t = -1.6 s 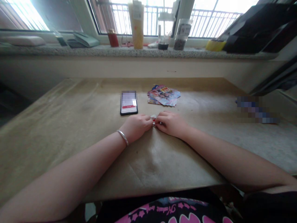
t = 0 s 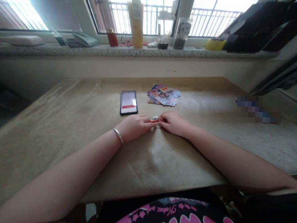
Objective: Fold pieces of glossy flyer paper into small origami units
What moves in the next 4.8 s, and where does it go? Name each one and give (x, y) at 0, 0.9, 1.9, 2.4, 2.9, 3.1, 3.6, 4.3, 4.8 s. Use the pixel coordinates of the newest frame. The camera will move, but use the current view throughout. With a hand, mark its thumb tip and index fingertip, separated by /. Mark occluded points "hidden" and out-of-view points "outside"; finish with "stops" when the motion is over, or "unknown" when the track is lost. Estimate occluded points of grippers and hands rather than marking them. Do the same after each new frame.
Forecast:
left hand: (151, 127)/(157, 125) (151, 127)/(156, 125) (151, 125)/(155, 123) (151, 125)/(154, 124) (151, 125)/(155, 124) (149, 125)/(155, 124) (145, 124)/(150, 126) (144, 124)/(151, 127) (147, 130)/(147, 129)
right hand: (160, 122)/(161, 125) (160, 123)/(160, 125) (161, 124)/(159, 124) (162, 123)/(159, 124) (163, 123)/(160, 125) (165, 123)/(162, 125) (167, 123)/(164, 126) (168, 124)/(163, 126) (165, 123)/(165, 124)

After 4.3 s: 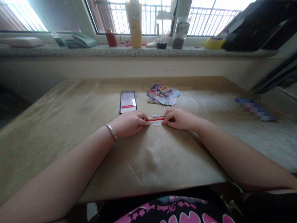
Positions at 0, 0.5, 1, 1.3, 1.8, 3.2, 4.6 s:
left hand: (144, 124)/(150, 126) (146, 129)/(146, 129) (148, 124)/(150, 121) (152, 125)/(154, 115) (151, 125)/(154, 116) (152, 127)/(153, 128) (151, 126)/(148, 127)
right hand: (167, 123)/(163, 125) (164, 122)/(164, 124) (160, 122)/(161, 118) (159, 125)/(159, 120) (157, 121)/(155, 115) (160, 127)/(157, 128) (156, 126)/(158, 127)

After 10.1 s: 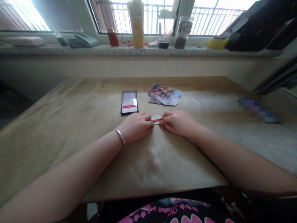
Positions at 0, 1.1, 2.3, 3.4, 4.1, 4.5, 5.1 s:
left hand: (150, 126)/(151, 127) (143, 125)/(149, 128) (146, 127)/(150, 129) (148, 127)/(150, 127) (146, 126)/(153, 127) (146, 127)/(150, 128) (149, 127)/(154, 123)
right hand: (164, 124)/(161, 126) (166, 124)/(163, 126) (165, 124)/(164, 126) (161, 126)/(158, 125) (163, 126)/(160, 126) (166, 125)/(165, 126) (170, 114)/(164, 116)

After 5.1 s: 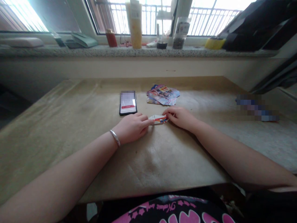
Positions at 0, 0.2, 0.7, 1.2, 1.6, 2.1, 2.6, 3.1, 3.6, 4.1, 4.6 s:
left hand: (147, 127)/(153, 123) (151, 129)/(156, 124) (149, 126)/(153, 124) (152, 131)/(155, 122) (149, 124)/(153, 122) (151, 125)/(149, 125) (151, 125)/(148, 125) (150, 125)/(150, 125) (149, 125)/(153, 124) (150, 125)/(155, 123) (151, 124)/(153, 124)
right hand: (168, 114)/(162, 116) (165, 118)/(162, 118) (163, 125)/(162, 126) (161, 127)/(157, 129) (160, 125)/(156, 125) (157, 124)/(155, 123) (156, 126)/(155, 123) (156, 124)/(156, 125) (157, 122)/(158, 124) stops

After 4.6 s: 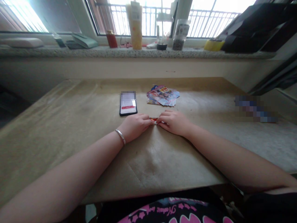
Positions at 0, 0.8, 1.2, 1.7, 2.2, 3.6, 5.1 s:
left hand: (151, 125)/(153, 124) (151, 124)/(153, 124) (151, 125)/(154, 124) (151, 125)/(155, 124) (151, 126)/(155, 124) (144, 126)/(146, 128) (153, 124)/(153, 122)
right hand: (158, 124)/(158, 124) (158, 123)/(157, 124) (158, 123)/(157, 124) (158, 123)/(157, 124) (159, 124)/(157, 125) (167, 124)/(167, 127) (158, 124)/(158, 125)

